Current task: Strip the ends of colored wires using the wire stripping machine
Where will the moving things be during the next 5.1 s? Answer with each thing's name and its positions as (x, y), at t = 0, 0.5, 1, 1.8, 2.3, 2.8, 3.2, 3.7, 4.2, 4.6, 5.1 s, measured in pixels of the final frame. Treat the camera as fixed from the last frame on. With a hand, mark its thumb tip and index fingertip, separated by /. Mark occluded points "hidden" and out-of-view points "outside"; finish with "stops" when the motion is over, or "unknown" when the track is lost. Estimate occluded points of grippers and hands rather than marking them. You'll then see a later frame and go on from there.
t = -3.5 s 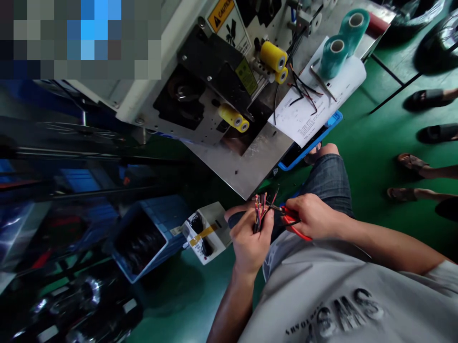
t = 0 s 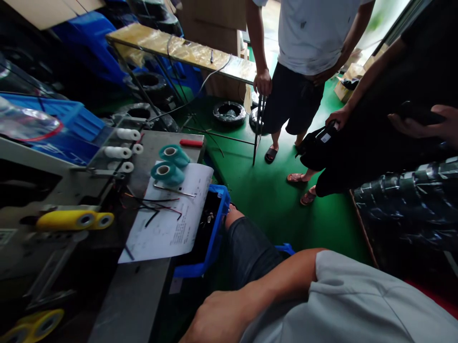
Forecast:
red-handled scissors: hidden outside outside outside outside (185, 321) (167, 337) outside (182, 323) outside outside
right hand: outside outside outside outside outside (157, 342)/(188, 325) outside outside outside/(190, 340) outside outside

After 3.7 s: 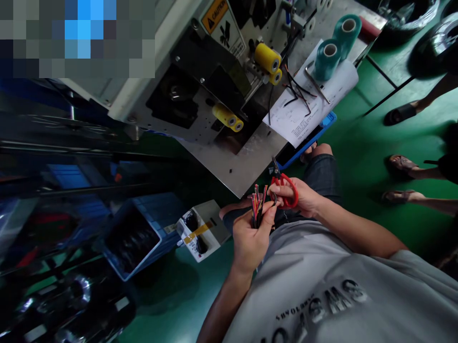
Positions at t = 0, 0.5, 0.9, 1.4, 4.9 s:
red-handled scissors: (283, 185) (295, 182) (290, 211) (288, 213) hidden
right hand: (270, 187)/(271, 194) (281, 193)/(290, 194) (284, 214)/(294, 214) (285, 214)/(295, 214) unknown

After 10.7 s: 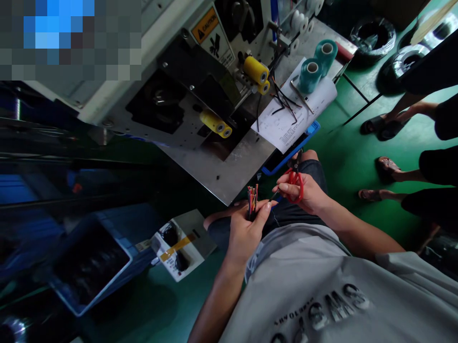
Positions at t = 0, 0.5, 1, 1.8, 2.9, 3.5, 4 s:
red-handled scissors: (295, 182) (284, 213) (282, 214) (352, 161) (275, 193) (279, 192) (274, 191)
bundle of black cables with colored wire ends: (252, 205) (252, 209) (252, 210) (231, 220) (237, 212) (241, 208) (252, 204)
left hand: (268, 203)/(273, 201) (265, 205)/(270, 202) (264, 206)/(269, 204) (249, 212)/(255, 210) (258, 208)/(262, 224) (261, 208)/(267, 213) (266, 205)/(270, 215)
right hand: (280, 184)/(280, 184) (271, 217)/(287, 218) (275, 215)/(287, 218) (329, 161)/(345, 182) (258, 205)/(265, 200) (258, 201)/(268, 203) (256, 199)/(266, 201)

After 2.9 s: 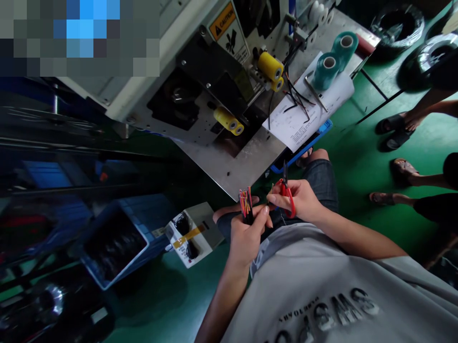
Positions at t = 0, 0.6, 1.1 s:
bundle of black cables with colored wire ends: (247, 209) (250, 205) (262, 202)
left hand: (267, 207)/(270, 222) (271, 206)/(276, 212) (275, 204)/(279, 214)

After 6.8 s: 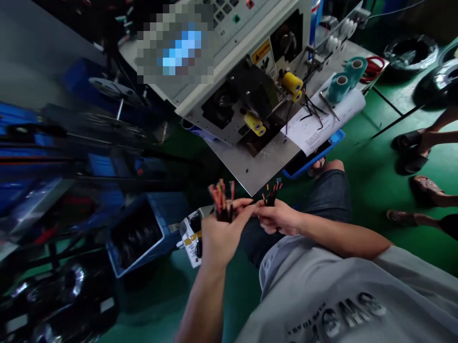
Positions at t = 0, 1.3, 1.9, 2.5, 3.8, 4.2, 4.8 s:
bundle of black cables with colored wire ends: (224, 205) (221, 201) (244, 191) (227, 196) (242, 197) (264, 197) (261, 192)
left hand: (251, 207)/(247, 204) (242, 198)/(242, 201) (264, 195)/(263, 195) (250, 191)/(251, 193) (257, 191)/(263, 194) (280, 198)/(274, 192) (272, 187)/(279, 190)
right hand: (250, 209)/(259, 213) (254, 211)/(257, 224) (259, 226)/(265, 238) (268, 201)/(269, 213) (268, 186)/(268, 198) (269, 189)/(272, 197) (282, 173)/(280, 185)

